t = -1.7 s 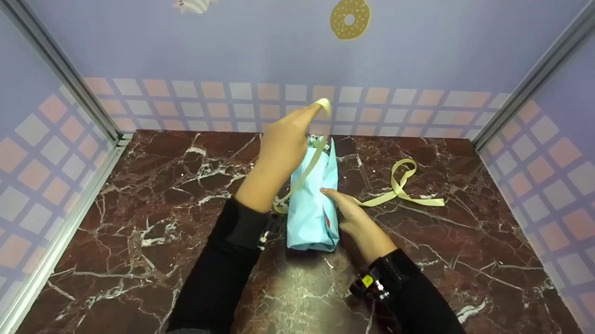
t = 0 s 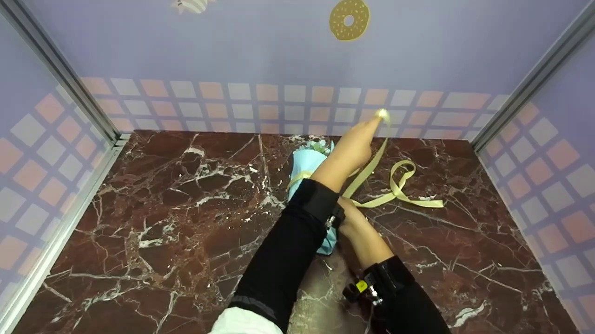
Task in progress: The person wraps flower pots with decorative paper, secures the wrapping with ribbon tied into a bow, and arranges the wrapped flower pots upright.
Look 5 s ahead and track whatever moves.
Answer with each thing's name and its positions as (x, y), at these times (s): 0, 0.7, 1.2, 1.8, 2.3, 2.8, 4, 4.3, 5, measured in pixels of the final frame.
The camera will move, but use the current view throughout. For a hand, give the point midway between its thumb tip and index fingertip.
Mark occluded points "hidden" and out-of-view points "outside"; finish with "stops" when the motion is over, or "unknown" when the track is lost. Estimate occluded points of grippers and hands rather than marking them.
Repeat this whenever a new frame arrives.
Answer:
flower pot wrapped in blue paper: (307, 178) (319, 200) (311, 198) stops
yellow ribbon: (363, 176) (362, 190) (362, 190) (362, 190) (360, 190) (361, 183) (347, 176) (347, 160) (358, 177)
left hand: (369, 127) (344, 139) (306, 151) (301, 171) (300, 171) stops
right hand: (320, 190) (316, 192) (315, 190) (316, 192) (320, 192) (338, 176) (344, 172) (349, 153) (420, 110)

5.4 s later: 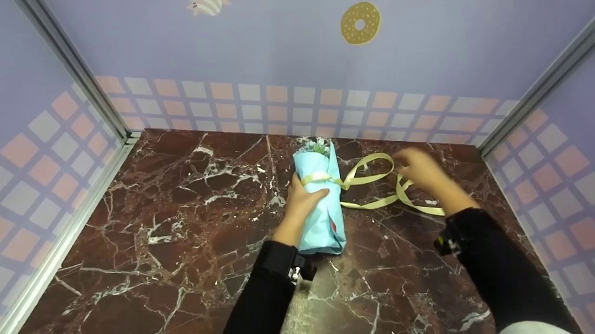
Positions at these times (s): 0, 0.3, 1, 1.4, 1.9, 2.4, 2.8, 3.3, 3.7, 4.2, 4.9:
yellow ribbon: (368, 181) (368, 181) (367, 180) (366, 181) (364, 180) (361, 185) (359, 187) (358, 186) (355, 186) (353, 188) (350, 190)
left hand: (307, 176) (307, 176) (306, 177) (307, 178) (307, 177) (307, 177) (309, 173) (328, 180) stops
right hand: (391, 160) (362, 189) (334, 207) (337, 216) (340, 190) (337, 193) (341, 199) (341, 197) (341, 196) (345, 195) (353, 179)

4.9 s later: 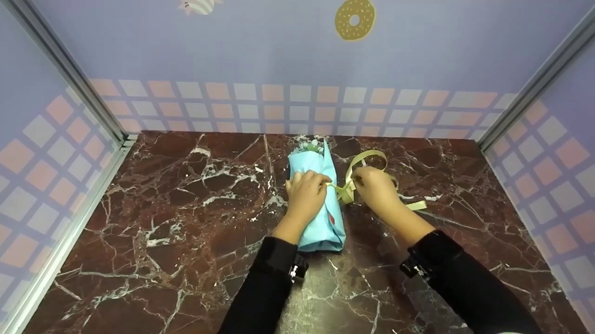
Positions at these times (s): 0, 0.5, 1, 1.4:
right hand: (351, 177) (330, 167) (337, 140) unknown

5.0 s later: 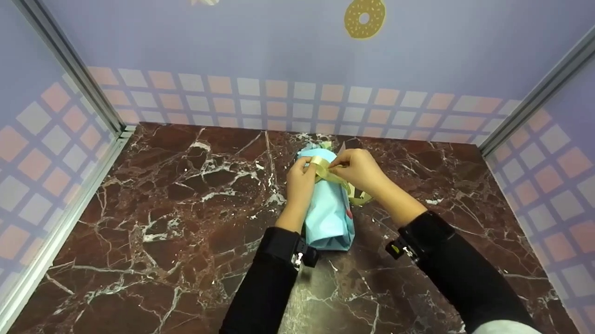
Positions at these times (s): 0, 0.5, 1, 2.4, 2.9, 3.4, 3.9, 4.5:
left hand: (313, 158) (313, 156) (314, 154) (309, 152) (308, 154) (325, 174) (322, 170) (319, 171)

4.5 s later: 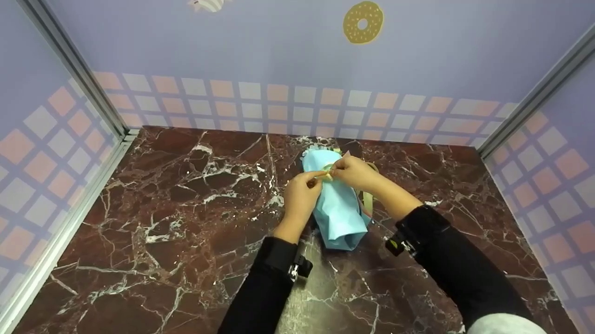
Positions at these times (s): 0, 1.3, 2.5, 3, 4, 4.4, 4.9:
yellow ribbon: (327, 173) (332, 181) stops
left hand: (319, 173) (314, 173) (248, 171) (314, 180) (313, 181) (311, 181) (306, 187)
right hand: (328, 171) (344, 172) (358, 168) (355, 169) (358, 174) (353, 177) (353, 184)

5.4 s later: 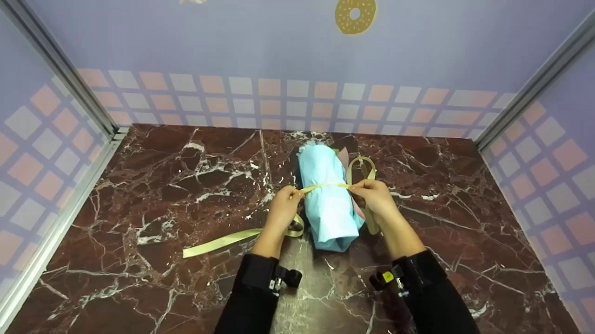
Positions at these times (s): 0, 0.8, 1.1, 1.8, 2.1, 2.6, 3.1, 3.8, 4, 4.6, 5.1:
yellow ribbon: (327, 185) (328, 190) (328, 189) (322, 188) (322, 188) (325, 188) (326, 187) (330, 185) (332, 185) (337, 186) (340, 186)
left hand: (300, 191) (299, 195) (298, 192) (287, 202) (296, 189) (317, 166) (323, 157) (324, 156) (326, 155) (328, 155) (331, 155)
right hand: (347, 186) (346, 192) (346, 191) (341, 192) (342, 192) (341, 192) (342, 192) (349, 194) (353, 194) (369, 201) (378, 187)

